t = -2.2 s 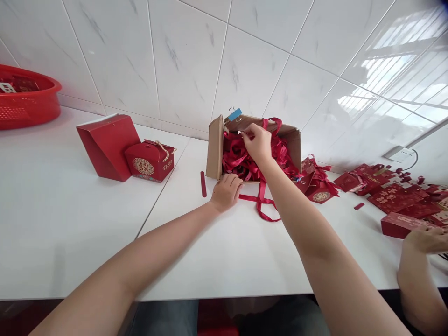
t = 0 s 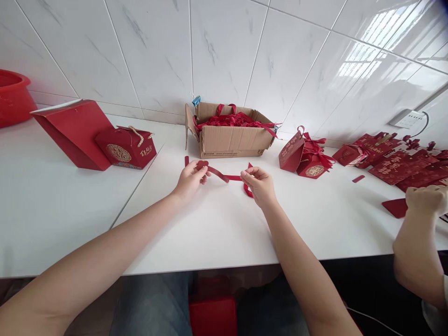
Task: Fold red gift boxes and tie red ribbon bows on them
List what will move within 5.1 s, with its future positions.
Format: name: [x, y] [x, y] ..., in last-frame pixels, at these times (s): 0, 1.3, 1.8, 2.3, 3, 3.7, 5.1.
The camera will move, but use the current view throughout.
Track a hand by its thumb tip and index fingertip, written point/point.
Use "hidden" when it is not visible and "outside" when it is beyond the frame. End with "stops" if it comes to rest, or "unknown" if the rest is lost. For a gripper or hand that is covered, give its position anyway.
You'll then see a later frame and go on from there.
red handle strap with flower-shaped end: [216, 172] [230, 203] [230, 203] [230, 203] [230, 203] [229, 201] [228, 185]
left hand: [211, 166]/[207, 164] [226, 189]/[226, 185] [227, 188]/[228, 189] [224, 181]/[223, 185] [227, 180]/[225, 187] [219, 192]/[218, 185] [226, 185]/[229, 184]
right hand: [242, 172]/[247, 173] [229, 183]/[232, 184] [228, 184]/[230, 186] [224, 184]/[226, 185] [225, 185]/[226, 183] [229, 184]/[231, 182] [222, 189]/[231, 182]

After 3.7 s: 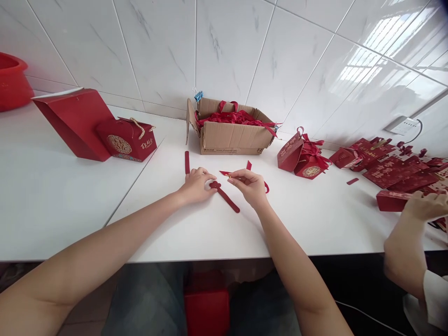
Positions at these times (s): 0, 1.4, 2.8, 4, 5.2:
cardboard box of red ribbons: [234, 131] [234, 131] [234, 131] [234, 131] [238, 121]
red handle strap with flower-shaped end: [227, 198] [227, 182] [240, 187] [253, 192] [283, 162]
tall red gift box with window: [74, 123] [74, 123] [85, 125] [225, 184] [263, 206]
left hand: [217, 188]/[217, 182] [225, 182]/[227, 181] [67, 95]/outside [221, 163]/[224, 159] [214, 145]/[220, 143]
right hand: [228, 180]/[229, 178] [221, 185]/[230, 179] [236, 175]/[240, 175] [248, 180]/[253, 180] [291, 159]/[272, 159]

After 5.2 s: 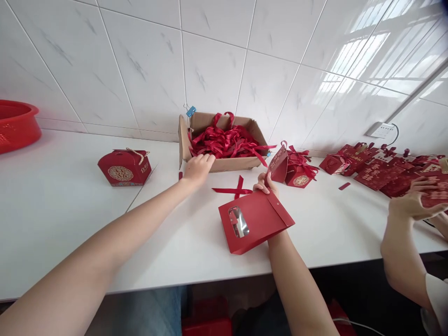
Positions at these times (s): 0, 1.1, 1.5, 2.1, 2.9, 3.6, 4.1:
cardboard box of red ribbons: [225, 143] [230, 159] [228, 158] [227, 149] [220, 150] stops
red handle strap with flower-shaped end: [268, 177] hidden hidden hidden [262, 174] [265, 174] [266, 168]
tall red gift box with window: [255, 221] [251, 220] [250, 220] [249, 220] [247, 221] [247, 219] [243, 218]
white and red printed wedding card: hidden hidden [217, 133] [214, 138] [213, 119] [218, 108] [236, 122]
left hand: [206, 166]/[212, 162] [200, 189]/[206, 188] [203, 187]/[228, 164] [214, 141]/[208, 136] [215, 113]/[209, 114] [210, 106]/[206, 102] [221, 110]/[214, 108]
right hand: [274, 174]/[258, 175] [262, 174]/[261, 192] unknown

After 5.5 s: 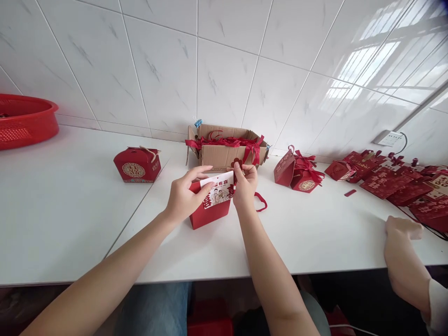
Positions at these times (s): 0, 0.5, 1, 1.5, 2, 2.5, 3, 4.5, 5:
red handle strap with flower-shaped end: [237, 165] [235, 169] [235, 171] [235, 172] [234, 173] [313, 212] [225, 190] [226, 199] [229, 200]
tall red gift box with window: [209, 205] [211, 207] [211, 206] [210, 206] [211, 205] [213, 201] [208, 204] [216, 210] [216, 215]
white and red printed wedding card: [218, 189] [213, 194] [214, 193] [214, 192] [214, 192] [215, 189] [208, 191] [212, 204] [214, 207]
left hand: [213, 183]/[211, 170] [211, 185]/[201, 171] [212, 184]/[205, 177] [212, 184]/[203, 173] [211, 183]/[207, 178] [213, 182]/[209, 180] [212, 184]/[210, 182] [218, 203]/[220, 200] [219, 201]/[222, 198]
right hand: [237, 162]/[242, 168] [235, 169]/[241, 172] [235, 170]/[239, 174] [234, 171]/[238, 175] [233, 170]/[236, 173] [300, 209]/[313, 208] [224, 188]/[217, 187] [221, 201]/[228, 202] [222, 200]/[228, 202]

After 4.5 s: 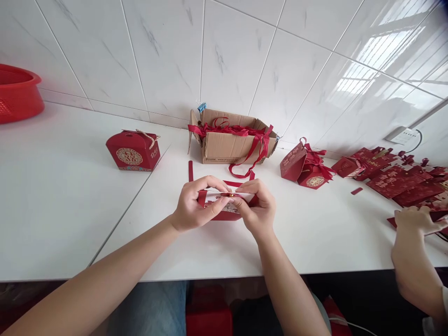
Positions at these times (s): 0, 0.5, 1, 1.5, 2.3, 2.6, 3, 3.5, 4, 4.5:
red handle strap with flower-shaped end: [237, 195] [240, 196] [235, 214] [233, 215] [236, 197] [234, 197] [243, 201] [241, 169] [248, 193] [245, 204]
tall red gift box with window: [225, 207] [225, 213] [221, 217] [220, 217] [221, 217] [218, 214] [214, 214] [217, 218] [213, 193] [209, 192]
white and red printed wedding card: [225, 202] [226, 205] [222, 210] [220, 211] [222, 210] [218, 208] [216, 208] [220, 211] [230, 194] [223, 190]
left hand: [228, 199]/[230, 196] [230, 197]/[233, 194] [221, 214]/[228, 212] [222, 219]/[229, 214] [231, 203]/[226, 194] [229, 193]/[221, 187] [226, 192]/[219, 189] [227, 198]/[222, 195] [231, 212]/[228, 214] [229, 207]/[230, 211]
right hand: [230, 196]/[239, 198] [232, 196]/[239, 198] [230, 213]/[234, 212] [230, 215]/[231, 215] [228, 197]/[240, 199] [236, 207]/[242, 185] [253, 213]/[255, 216] [250, 152]/[256, 146] [246, 186]/[242, 177] [236, 204]/[234, 197]

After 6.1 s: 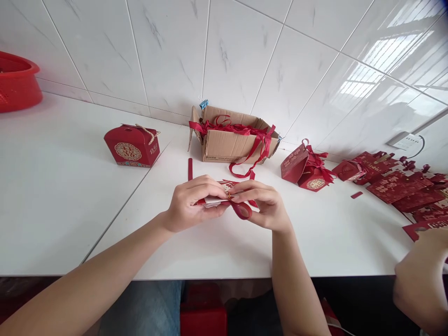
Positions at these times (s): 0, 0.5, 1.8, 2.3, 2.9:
red handle strap with flower-shaped end: [242, 209] [240, 206] [249, 203] [252, 207] [265, 192]
tall red gift box with window: [221, 194] [224, 198] [227, 199] [228, 197] [234, 198]
white and red printed wedding card: [223, 195] [226, 199] [225, 197] [226, 195] [235, 193]
left hand: [230, 205]/[228, 202] [231, 206]/[233, 202] [233, 209]/[227, 187] [232, 210]/[230, 191] [231, 206]/[228, 178]
right hand: [237, 211]/[232, 204] [227, 212]/[229, 197] [234, 203]/[232, 196] [241, 203]/[233, 203] [250, 186]/[247, 185]

